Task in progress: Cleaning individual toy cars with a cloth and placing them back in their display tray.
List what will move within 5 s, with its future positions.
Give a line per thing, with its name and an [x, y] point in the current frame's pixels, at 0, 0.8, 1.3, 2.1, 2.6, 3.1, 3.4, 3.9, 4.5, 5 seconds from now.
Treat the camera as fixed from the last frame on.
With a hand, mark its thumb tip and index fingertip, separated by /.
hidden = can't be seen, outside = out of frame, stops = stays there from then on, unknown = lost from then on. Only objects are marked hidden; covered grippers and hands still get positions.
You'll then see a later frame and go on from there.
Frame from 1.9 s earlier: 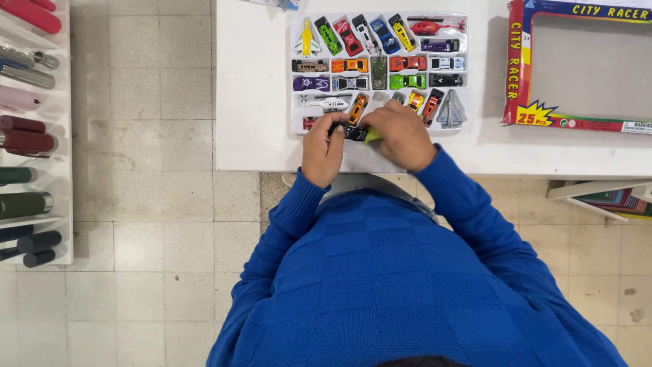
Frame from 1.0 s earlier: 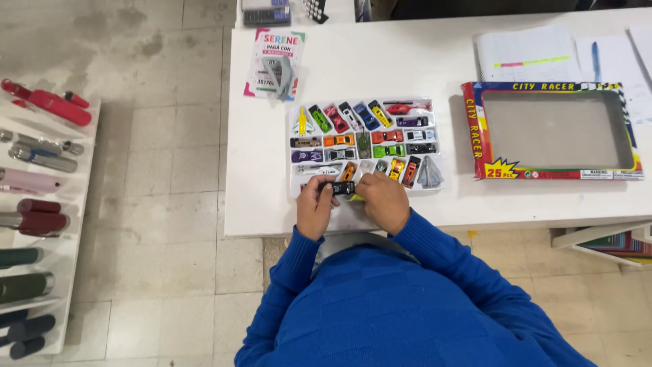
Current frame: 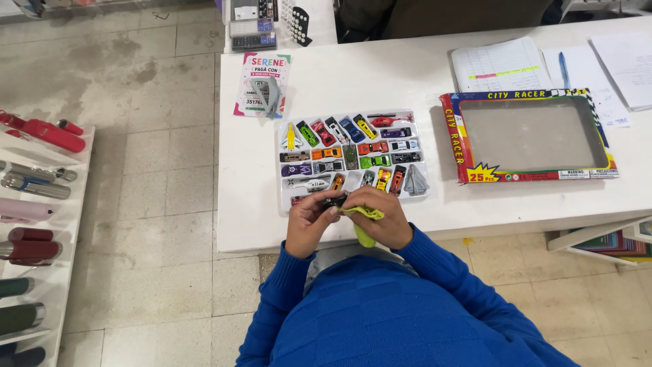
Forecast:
black toy car: [334, 202] [326, 201] [347, 219] [327, 196] [338, 215] [322, 196] [326, 205] [332, 214] [344, 219] [331, 208]
yellow-green cleaning cloth: [364, 220] [354, 212] [361, 214] [345, 217] [351, 217] [340, 219] [345, 228] [345, 220] [356, 216] [344, 212]
left hand: [338, 208]/[337, 191] [337, 206]/[335, 187] [347, 216]/[348, 199] [318, 197]/[324, 188] [333, 207]/[339, 206] [318, 199]/[312, 177] [322, 202]/[324, 183] [327, 205]/[324, 191] [342, 212]/[341, 197] [326, 198]/[325, 186]
right hand: [347, 212]/[344, 208] [344, 203]/[337, 196] [353, 202]/[345, 189] [338, 217]/[334, 213] [344, 200]/[337, 194] [329, 213]/[327, 210] [333, 210]/[328, 210] [333, 222]/[330, 203] [345, 199]/[338, 194] [333, 214]/[326, 193]

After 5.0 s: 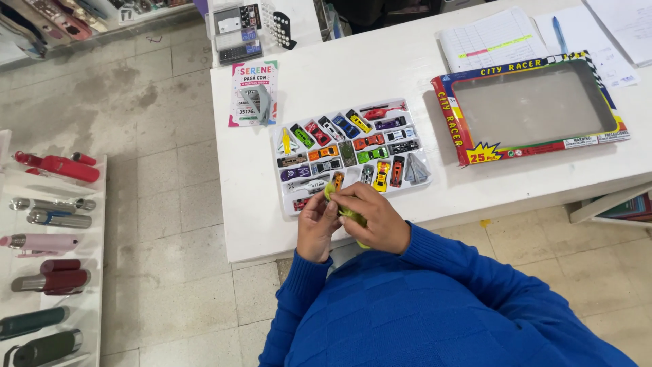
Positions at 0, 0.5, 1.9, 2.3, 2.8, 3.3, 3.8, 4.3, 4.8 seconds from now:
black toy car: [339, 211] [348, 225] [364, 200] [362, 208] [350, 197] [362, 198] [359, 168] [339, 167] [355, 196]
yellow-green cleaning cloth: [351, 215] [367, 227] [382, 236] [376, 205] [360, 195] [374, 192] [364, 188] [384, 193] [374, 191]
left hand: [333, 202]/[332, 190] [338, 211]/[338, 196] [357, 202]/[361, 185] [358, 196]/[362, 182] [341, 181]/[343, 166] [358, 187]/[357, 170] [346, 169]/[351, 157] [327, 162]/[331, 155] [353, 194]/[351, 184]
right hand: [341, 217]/[333, 198] [349, 217]/[339, 208] [370, 227]/[364, 219] [364, 190]/[361, 183] [339, 202]/[340, 176] [358, 179]/[355, 169] [355, 184]/[350, 176] [375, 189]/[370, 185] [374, 195]/[362, 177]

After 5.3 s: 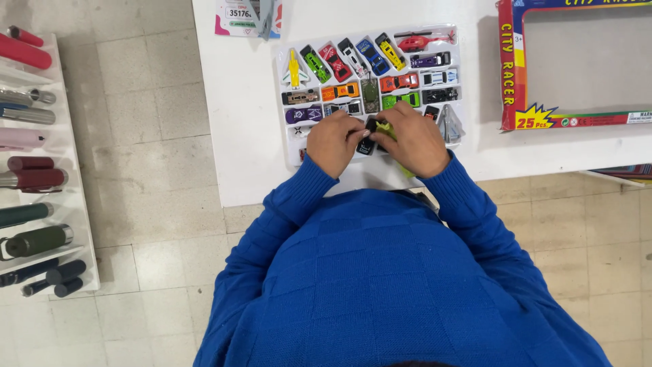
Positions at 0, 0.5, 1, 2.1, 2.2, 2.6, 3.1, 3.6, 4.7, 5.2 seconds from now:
orange toy race car with black spoiler: [355, 166] [355, 166] [355, 166] [355, 166] [355, 166] [355, 166] [356, 160] [357, 155] [364, 164] [373, 134]
yellow-green cleaning cloth: [388, 134] [375, 134] [372, 157] [371, 156] [372, 156] [371, 156] [371, 154] [373, 157] [391, 159] [374, 132]
left hand: [364, 133]/[362, 130] [363, 139]/[363, 130] [355, 133]/[352, 129] [351, 139]/[355, 125] [351, 139]/[355, 125] [349, 145]/[363, 118] [351, 144]/[347, 146] [341, 143]/[351, 139] [365, 135]/[365, 133] [368, 134]/[378, 103]
right hand: [374, 136]/[379, 120] [378, 140]/[373, 121] [372, 165]/[368, 154] [371, 163]/[371, 158] [371, 163]/[370, 157] [369, 163]/[371, 158] [370, 163]/[369, 157] [371, 165]/[370, 158] [379, 151]/[375, 142] [363, 130]/[366, 119]

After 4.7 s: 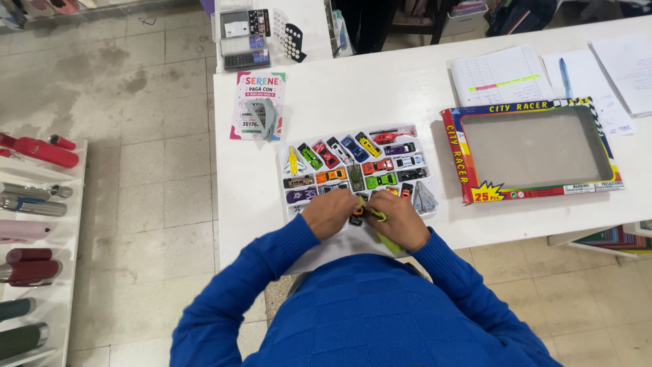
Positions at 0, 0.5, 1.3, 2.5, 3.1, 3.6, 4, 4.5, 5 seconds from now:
orange toy race car with black spoiler: [358, 213] [364, 177] [359, 179] [352, 191] [361, 187] [368, 185] [354, 180] [347, 182] [354, 175]
yellow-green cleaning cloth: [381, 224] [365, 196] [355, 198] [374, 200] [383, 195] [398, 202] [381, 183] [365, 194] [345, 203]
left hand: [358, 204]/[357, 203] [360, 200]/[367, 176] [350, 199]/[351, 173] [363, 191]/[365, 180] [370, 176]/[358, 167] [374, 190]/[362, 173] [341, 186]/[352, 178] [334, 180]/[344, 174] [334, 187]/[344, 177]
right hand: [370, 218]/[366, 209] [356, 195]/[358, 187] [357, 204]/[349, 204] [381, 180]/[371, 179] [379, 201]/[384, 181] [386, 194]/[399, 194] [367, 177]/[378, 169] [367, 186]/[356, 182] [344, 203]/[343, 196]

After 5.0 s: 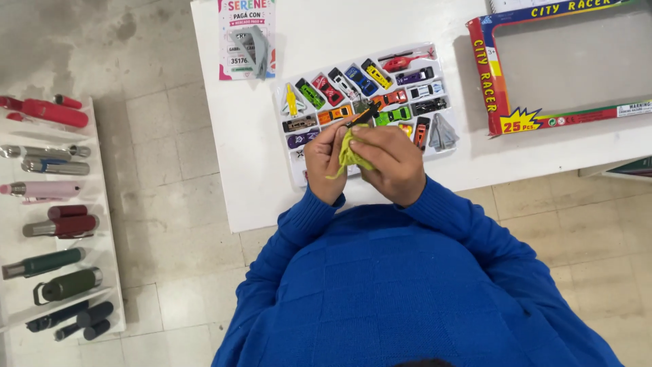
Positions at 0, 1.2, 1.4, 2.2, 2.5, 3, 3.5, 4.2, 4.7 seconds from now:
orange toy race car with black spoiler: [363, 115] [344, 130] [351, 143] [355, 136] [360, 151] [365, 151] [359, 150] [352, 143] [347, 143]
yellow-green cleaning cloth: [351, 152] [371, 168] [385, 155] [360, 156] [375, 148] [391, 154] [378, 192] [376, 185] [372, 196]
left hand: [339, 132]/[351, 119] [343, 131]/[345, 110] [347, 138]/[347, 115] [357, 145]/[356, 125] [356, 141]/[360, 122] [360, 145]/[364, 128] [351, 143]/[357, 126] [344, 143]/[347, 123] [338, 141]/[340, 122]
right hand: [351, 151]/[349, 144] [366, 158]/[361, 157] [373, 149]/[373, 141] [358, 155]/[353, 144] [374, 145]/[368, 134] [389, 141]/[385, 139] [378, 191]/[366, 181] [378, 185]/[363, 176] [383, 198]/[359, 191]

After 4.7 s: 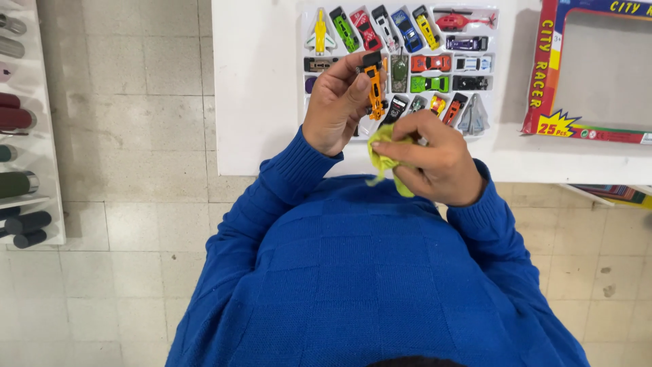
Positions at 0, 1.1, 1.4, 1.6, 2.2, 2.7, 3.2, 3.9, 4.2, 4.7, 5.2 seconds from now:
orange toy race car with black spoiler: [374, 87] hidden hidden hidden hidden hidden hidden hidden hidden [359, 115] [381, 121]
yellow-green cleaning cloth: [388, 158] hidden hidden hidden hidden [375, 118] [366, 123] [379, 117] [398, 116] [436, 115] [422, 125]
left hand: [366, 82]/[371, 57] [368, 138]/[370, 95] [370, 138]/[368, 98] [372, 138]/[369, 98] [370, 135]/[365, 101] [372, 136]/[368, 98] [371, 136]/[369, 98] [370, 137]/[367, 98] [366, 134]/[366, 95] [385, 142]/[370, 62] [388, 129]/[391, 65]
right hand: [399, 162]/[377, 149] [377, 107]/[380, 111] [383, 118]/[386, 120] [377, 113]/[383, 111] [384, 94]/[389, 99] [381, 110]/[387, 112] [377, 125]/[373, 117] [387, 105]/[387, 108] [373, 122]/[370, 122] [416, 98]/[410, 95] [397, 119]/[395, 110]

